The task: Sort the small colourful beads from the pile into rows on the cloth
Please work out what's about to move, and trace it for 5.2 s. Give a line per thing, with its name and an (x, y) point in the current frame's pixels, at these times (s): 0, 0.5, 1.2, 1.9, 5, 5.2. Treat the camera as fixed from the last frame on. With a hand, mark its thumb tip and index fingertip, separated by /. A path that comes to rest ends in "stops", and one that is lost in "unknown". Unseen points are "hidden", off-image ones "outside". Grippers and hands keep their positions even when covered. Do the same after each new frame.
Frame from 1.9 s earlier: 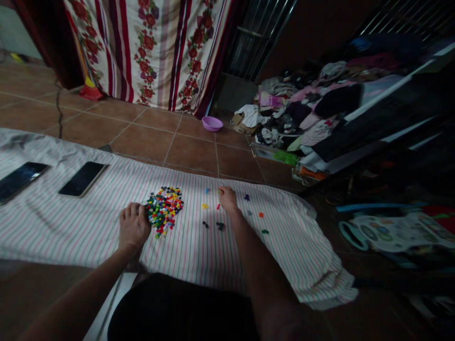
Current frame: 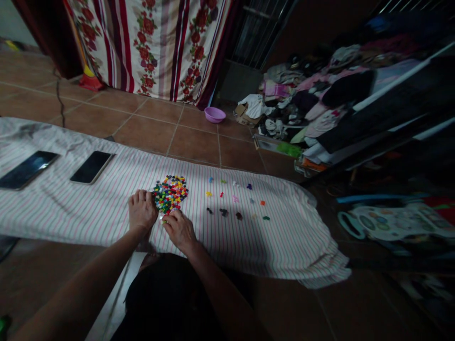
light green bead: (163, 221) (171, 222) (193, 208) (224, 182) hidden hidden
right hand: (163, 223)/(161, 221) (171, 226)/(168, 223) (195, 211)/(191, 210) (226, 187)/(223, 181) (164, 212)/(162, 210) (166, 210)/(164, 209)

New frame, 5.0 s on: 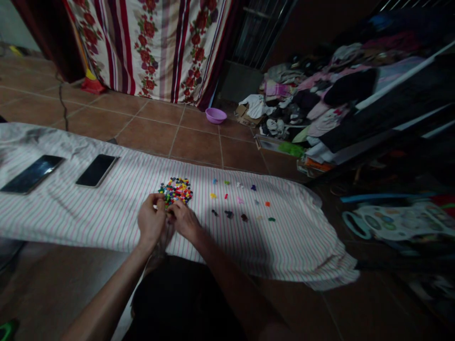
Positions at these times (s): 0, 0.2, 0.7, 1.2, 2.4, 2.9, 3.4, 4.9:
light green bead: (167, 207) (173, 211) (183, 199) (224, 185) (226, 183) hidden hidden hidden
light green bead: hidden hidden hidden hidden hidden hidden (166, 206) (214, 190)
left hand: (162, 200)/(166, 199) (155, 201)/(153, 195) (157, 203)/(156, 199) stops
right hand: (169, 214)/(166, 212) (171, 213)/(168, 212) (185, 202)/(181, 200) (223, 188)/(220, 186) (230, 185)/(227, 185) (191, 194)/(186, 193) (166, 208)/(164, 207) (218, 193)/(213, 190)

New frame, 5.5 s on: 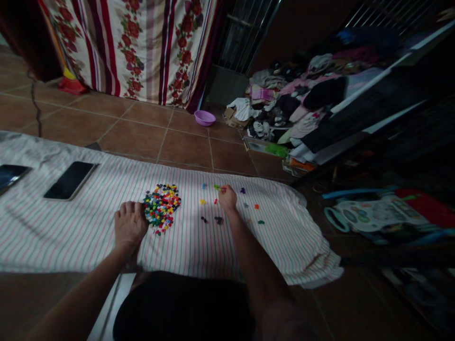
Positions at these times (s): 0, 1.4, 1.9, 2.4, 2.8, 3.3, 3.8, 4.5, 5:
light green bead: hidden hidden hidden (154, 208) (154, 207) (169, 195) (213, 185) hidden hidden
right hand: (221, 191)/(220, 189) (205, 192)/(201, 190) (164, 206)/(160, 205) (154, 209)/(151, 206) (155, 209)/(151, 207) (171, 199)/(168, 196) (214, 186)/(210, 183) stops

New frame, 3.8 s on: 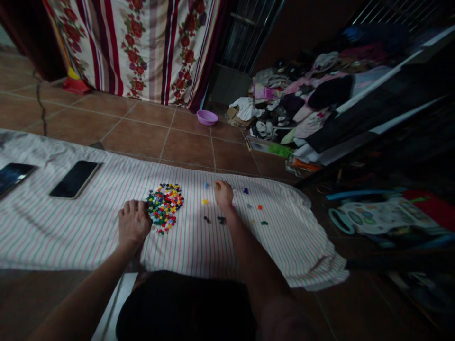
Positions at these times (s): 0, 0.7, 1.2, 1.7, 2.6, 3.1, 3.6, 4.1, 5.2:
dark grey bead: hidden hidden hidden hidden hidden hidden (178, 186) (179, 188) (194, 191)
right hand: (217, 185)/(213, 183) (219, 186)/(215, 183) (220, 186)/(216, 185) (218, 186)/(214, 184) (218, 186)/(215, 183) (191, 185)/(186, 185) (183, 191)/(177, 189) (182, 191)/(179, 189) (196, 194)/(193, 191)

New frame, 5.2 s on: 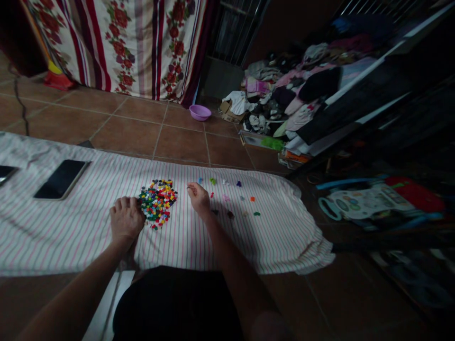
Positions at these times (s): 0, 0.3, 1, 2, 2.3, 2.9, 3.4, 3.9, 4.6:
dark grey bead: (188, 187) (204, 197) (210, 208) hidden hidden hidden hidden hidden hidden
right hand: (189, 189)/(186, 186) (206, 200)/(202, 198) (213, 211)/(208, 208) (212, 212)/(207, 210) (210, 210)/(206, 208) (187, 206)/(181, 202) (177, 202)/(171, 199) (176, 202)/(172, 202) (174, 205)/(171, 204)

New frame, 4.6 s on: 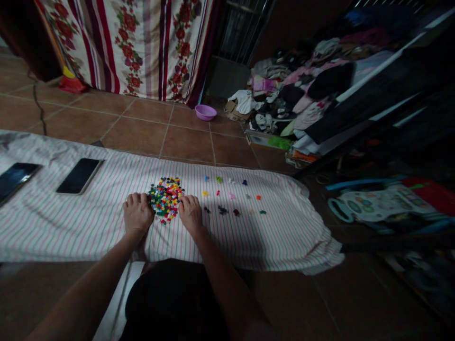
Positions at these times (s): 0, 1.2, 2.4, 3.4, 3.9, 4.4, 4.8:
black bead: (180, 200) (204, 207) (203, 210) (207, 211) stops
right hand: (182, 202)/(178, 201) (206, 210)/(201, 207) (206, 210)/(200, 210) (184, 203)/(177, 198) (181, 202)/(176, 198) stops

